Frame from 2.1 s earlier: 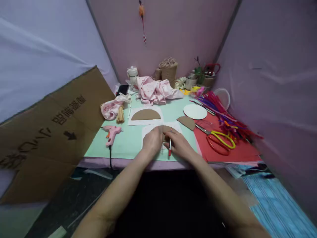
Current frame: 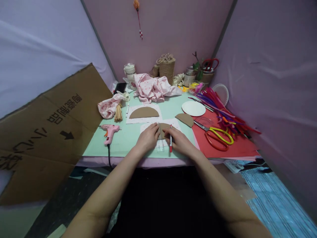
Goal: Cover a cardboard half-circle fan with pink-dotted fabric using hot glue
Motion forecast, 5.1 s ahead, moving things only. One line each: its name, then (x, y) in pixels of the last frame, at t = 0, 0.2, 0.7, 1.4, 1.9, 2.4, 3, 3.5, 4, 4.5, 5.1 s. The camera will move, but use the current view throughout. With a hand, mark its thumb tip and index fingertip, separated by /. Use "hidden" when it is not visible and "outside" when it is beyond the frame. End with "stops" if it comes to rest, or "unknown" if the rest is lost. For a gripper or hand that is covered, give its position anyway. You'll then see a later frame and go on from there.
red pen: (171, 140) (171, 140) (171, 141) (171, 141) (171, 140) (171, 141) (171, 140) (171, 140) (171, 140) (171, 141) (177, 119)
right hand: (168, 139)/(162, 135) (168, 139)/(162, 135) (169, 139)/(162, 134) (169, 139)/(162, 136) (168, 139)/(162, 134) (169, 139)/(162, 135) (169, 139)/(162, 134) (169, 139)/(162, 135) (169, 139)/(163, 136) (169, 139)/(165, 138) (169, 118)/(165, 122)

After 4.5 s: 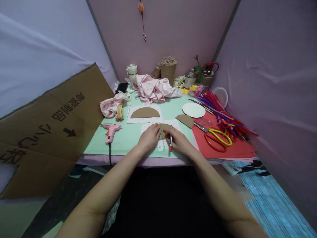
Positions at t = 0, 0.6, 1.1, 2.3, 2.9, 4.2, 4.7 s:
red pen: (171, 141) (177, 119) (170, 120) (170, 124) (172, 141) (176, 154) (179, 157)
clear plastic ruler: (161, 139) (161, 139) (162, 140) (162, 141) (161, 141) (136, 128) (137, 127)
pink-dotted fabric piece: (174, 123) (174, 123) (174, 123) (174, 123) (174, 123) (174, 123) (162, 146)
left hand: (159, 131)/(161, 126) (160, 131)/(161, 126) (160, 131)/(161, 126) (160, 131)/(162, 125) (160, 131)/(160, 126) (141, 130)/(138, 128) (156, 139)/(152, 131)
right hand: (169, 139)/(166, 138) (170, 118)/(165, 122) (165, 120)/(166, 123) (164, 123)/(165, 127) (165, 139)/(168, 143) (169, 147)/(167, 139) (173, 151)/(169, 142)

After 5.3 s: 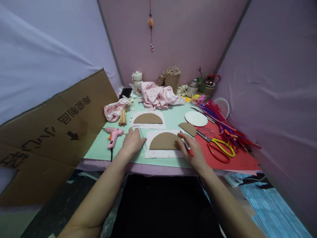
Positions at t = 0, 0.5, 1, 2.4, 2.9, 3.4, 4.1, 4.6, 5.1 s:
red pen: (187, 145) (193, 137) (188, 118) (175, 113) stops
clear plastic ruler: (140, 134) (134, 135) (139, 121) (148, 125) (148, 124) (144, 125) (138, 128) stops
small cardboard half-circle: (188, 128) (188, 128) hidden (183, 123) (184, 118) (183, 118) (186, 119) stops
left hand: (143, 137)/(137, 133) (129, 143)/(130, 139) (131, 126)/(134, 124) (141, 126)/(145, 123) (142, 126)/(146, 122) (144, 124)/(146, 120) (158, 140)/(155, 128) (159, 141)/(153, 134) (158, 141)/(159, 136)
right hand: (180, 142)/(177, 135) (185, 134)/(184, 127) (186, 117)/(182, 111) (188, 127)/(189, 119) (188, 122)/(188, 115) (187, 125)/(187, 118) (182, 136)/(187, 127) (183, 132)/(183, 132) (179, 137)/(176, 137)

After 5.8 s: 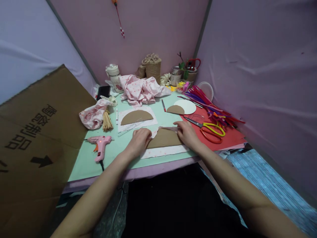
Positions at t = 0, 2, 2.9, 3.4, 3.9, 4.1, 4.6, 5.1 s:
red and yellow scissors: (206, 128) (202, 126) (214, 155) (214, 158) (227, 158) (234, 158) (222, 161) (211, 154)
left hand: (148, 137)/(151, 138) (158, 131)/(162, 127) (157, 141)/(146, 129) (153, 138)/(146, 129) (157, 153)/(156, 151) (153, 141)/(146, 133) (157, 140)/(143, 125) (156, 141)/(147, 132)
right hand: (180, 130)/(173, 127) (197, 128)/(194, 123) (210, 163)/(209, 155) (208, 159)/(209, 152) unknown

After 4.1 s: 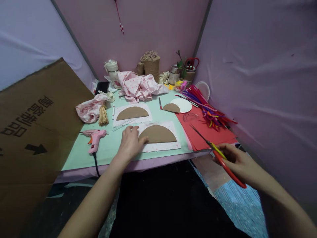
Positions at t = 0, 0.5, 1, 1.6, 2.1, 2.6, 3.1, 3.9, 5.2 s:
large cardboard half-circle: (158, 134) (158, 135) (159, 135) (152, 135) (149, 129) (148, 128) (147, 128) (158, 129) (156, 133)
pink-dotted fabric piece: (159, 146) (159, 146) (160, 147) (152, 148) (148, 144) (149, 145) (148, 144) (156, 143) (156, 141)
red and yellow scissors: (218, 154) (209, 157) (201, 151) (208, 169) (201, 174) (207, 170) (202, 168) (196, 133) (196, 133)
left hand: (146, 137)/(141, 129) (150, 136)/(138, 121) (150, 137)/(141, 127) (145, 134)/(141, 124) (136, 130)/(134, 121) (136, 131)/(132, 119) (135, 131)/(132, 120) (147, 130)/(143, 121) (142, 142)/(142, 147)
right hand: (212, 158)/(214, 154) (203, 159)/(204, 154) (197, 154)/(200, 148) (201, 173)/(204, 174) (194, 178)/(196, 177) (197, 176)/(194, 169) (190, 173)/(191, 169) (190, 138)/(192, 124) (170, 134)/(172, 136)

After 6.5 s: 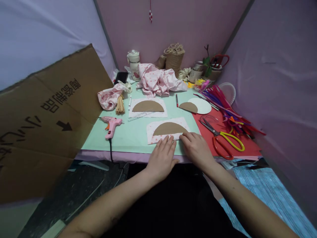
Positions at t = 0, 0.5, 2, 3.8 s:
left hand: (175, 155)/(174, 141) (175, 156)/(173, 140) (164, 153)/(161, 136) (116, 106)/(115, 108)
right hand: (184, 141)/(180, 138) (175, 146)/(168, 134) (177, 146)/(174, 136) (143, 134)/(143, 135)

